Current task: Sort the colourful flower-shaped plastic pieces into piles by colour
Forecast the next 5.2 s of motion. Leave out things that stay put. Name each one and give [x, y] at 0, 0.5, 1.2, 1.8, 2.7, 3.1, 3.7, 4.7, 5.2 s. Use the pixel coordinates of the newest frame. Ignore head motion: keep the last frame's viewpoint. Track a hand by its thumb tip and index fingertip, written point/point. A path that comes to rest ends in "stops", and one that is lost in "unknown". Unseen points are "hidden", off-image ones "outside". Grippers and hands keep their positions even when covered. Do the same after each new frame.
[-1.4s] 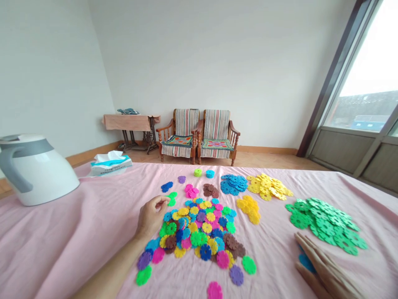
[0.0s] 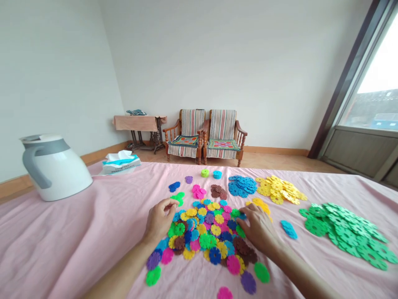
light blue flower piece: hidden hidden [242, 219] [244, 225] [218, 233] [211, 241] [163, 196] [155, 198] [155, 198]
left hand: [176, 205]/[179, 205] [175, 205]/[179, 205] [175, 205]/[180, 204] [177, 207]/[182, 206] [215, 236]/[217, 235] [220, 244]/[219, 242] [162, 194]/[162, 196] [177, 226]/[183, 217] [177, 212]/[177, 215]
right hand: [240, 217]/[239, 214] [241, 220]/[240, 224] [243, 222]/[241, 222] [242, 227]/[243, 228] [218, 237]/[219, 224] [219, 247]/[214, 221] [242, 217]/[242, 208] [241, 218]/[239, 214] [241, 219]/[238, 216]

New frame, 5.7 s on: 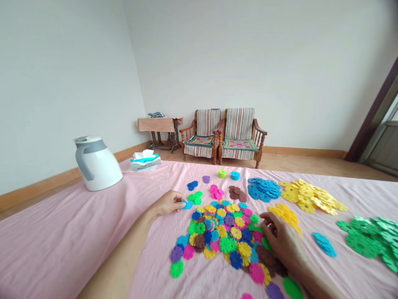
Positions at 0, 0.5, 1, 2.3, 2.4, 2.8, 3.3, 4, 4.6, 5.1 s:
light blue flower piece: [187, 203] [176, 192] stops
yellow flower piece: [201, 209] [201, 209] [201, 209] [280, 207] [281, 206] [281, 206] hidden hidden hidden hidden
left hand: [188, 205]/[184, 208] [174, 191]/[176, 187] [204, 215]/[206, 214] [217, 205]/[218, 212] [211, 200]/[212, 207] [203, 194]/[203, 200] [185, 184]/[187, 190] [213, 204]/[213, 211] [203, 246]/[209, 216] [213, 240]/[221, 228]
right hand: [264, 224]/[260, 220] [263, 224]/[260, 220] [264, 224]/[259, 220] [280, 213]/[279, 215] [289, 212]/[287, 214] [288, 212]/[285, 211] [259, 223]/[254, 217] [269, 225]/[264, 224] [268, 244]/[261, 231] [252, 251]/[241, 237]

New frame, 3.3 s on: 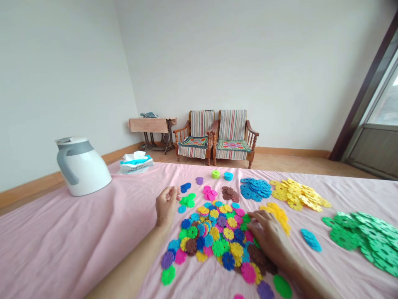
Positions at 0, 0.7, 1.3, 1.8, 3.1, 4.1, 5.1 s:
handful of mixed-colour flower pieces: [214, 233] [214, 233] [214, 233] [214, 233] [213, 257] [204, 260] [204, 260]
light blue flower piece: hidden hidden hidden hidden hidden [251, 234] [232, 238]
left hand: [178, 187]/[180, 192] [206, 206]/[206, 213] [195, 249]/[202, 218] [205, 243]/[214, 230] [226, 261]/[220, 261] [206, 210]/[208, 216] [230, 239]/[228, 242]
right hand: [252, 223]/[247, 217] [261, 225]/[256, 223] [260, 244]/[253, 231] [245, 252]/[233, 238] [259, 229]/[251, 234] [250, 235]/[252, 234] [236, 242]/[237, 247]

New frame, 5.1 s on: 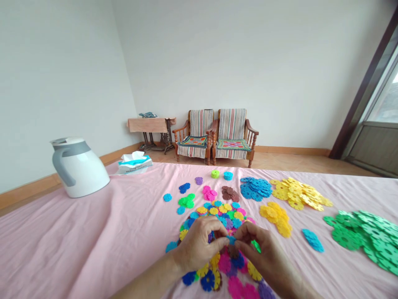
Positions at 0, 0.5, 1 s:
light blue flower piece: [231, 240] [170, 194] hidden
left hand: [230, 240]/[228, 244] [168, 194]/[167, 199] [182, 205]/[177, 208]
right hand: [236, 243]/[237, 248] [246, 229]/[248, 239] [254, 224]/[254, 233]

